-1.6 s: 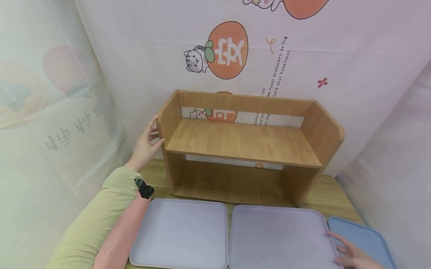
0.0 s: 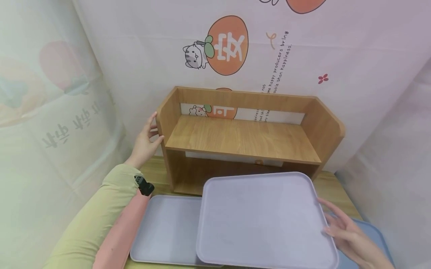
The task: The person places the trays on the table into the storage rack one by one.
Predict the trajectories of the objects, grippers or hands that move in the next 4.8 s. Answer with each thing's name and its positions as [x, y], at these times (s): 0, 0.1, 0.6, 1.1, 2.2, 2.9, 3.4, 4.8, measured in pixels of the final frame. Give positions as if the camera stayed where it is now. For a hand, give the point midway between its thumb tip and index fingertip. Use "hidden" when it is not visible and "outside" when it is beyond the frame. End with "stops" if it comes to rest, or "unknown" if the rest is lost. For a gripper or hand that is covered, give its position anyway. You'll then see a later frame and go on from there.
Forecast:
lavender plastic tray: [263, 218] [256, 215] [230, 192] [229, 181] [229, 157] [224, 150] [224, 148] [218, 150]
right hand: [327, 214] [320, 210] [295, 186] [292, 179] [280, 169] [266, 167] [255, 171] [269, 165]

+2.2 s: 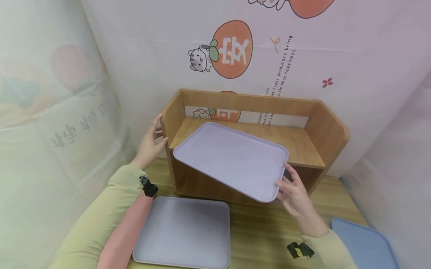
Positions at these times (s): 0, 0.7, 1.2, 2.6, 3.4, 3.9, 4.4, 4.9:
lavender plastic tray: [232, 159] [227, 152] [227, 151] [222, 152] [208, 148] [206, 144] stops
right hand: [284, 172] [269, 170] [258, 173] [272, 168] [248, 171] [241, 167] [240, 167] [245, 169]

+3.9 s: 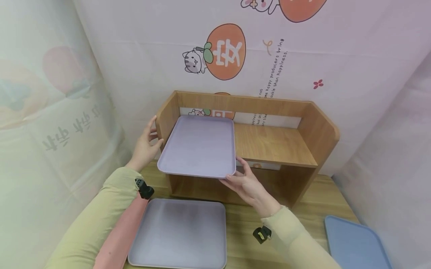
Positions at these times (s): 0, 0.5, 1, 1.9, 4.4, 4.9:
right hand: [236, 166] [235, 166] [239, 169] [272, 206] unknown

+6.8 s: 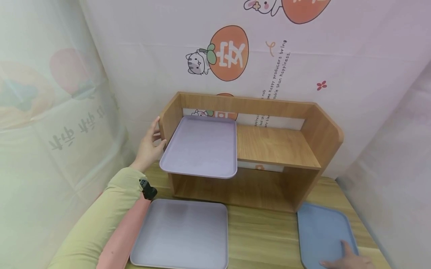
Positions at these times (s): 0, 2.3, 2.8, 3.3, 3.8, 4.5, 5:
blue plastic tray: [327, 237] [348, 217] [373, 191] [375, 173] [319, 166] [284, 177] [279, 181]
right hand: [337, 254] [373, 227] [404, 204] [403, 186] [350, 178] [310, 185] [303, 185]

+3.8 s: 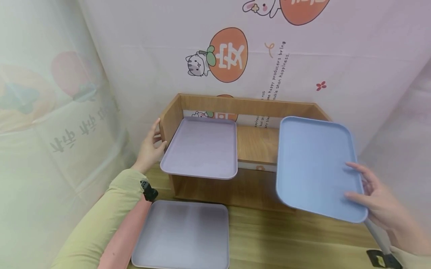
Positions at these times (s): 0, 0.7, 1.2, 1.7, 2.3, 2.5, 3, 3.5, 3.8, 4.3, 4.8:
blue plastic tray: [319, 167] [284, 178] [279, 181] [279, 172] [277, 163] [277, 162] [276, 162] [276, 162] [276, 160] [274, 153] [275, 149]
right hand: [349, 178] [310, 185] [302, 186] [303, 176] [300, 166] [301, 164] [317, 175] [315, 180] [314, 180] [311, 172] [309, 166]

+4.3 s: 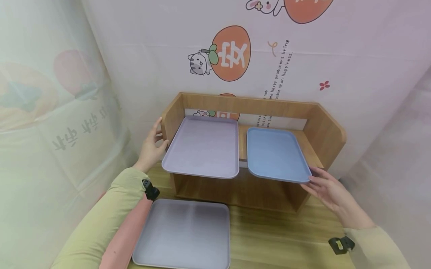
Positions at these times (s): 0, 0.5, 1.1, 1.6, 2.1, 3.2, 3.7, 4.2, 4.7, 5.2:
right hand: [314, 173] [311, 166] [311, 163] [315, 166] [310, 178] [264, 224] [249, 230] [237, 232] [230, 232] [230, 231]

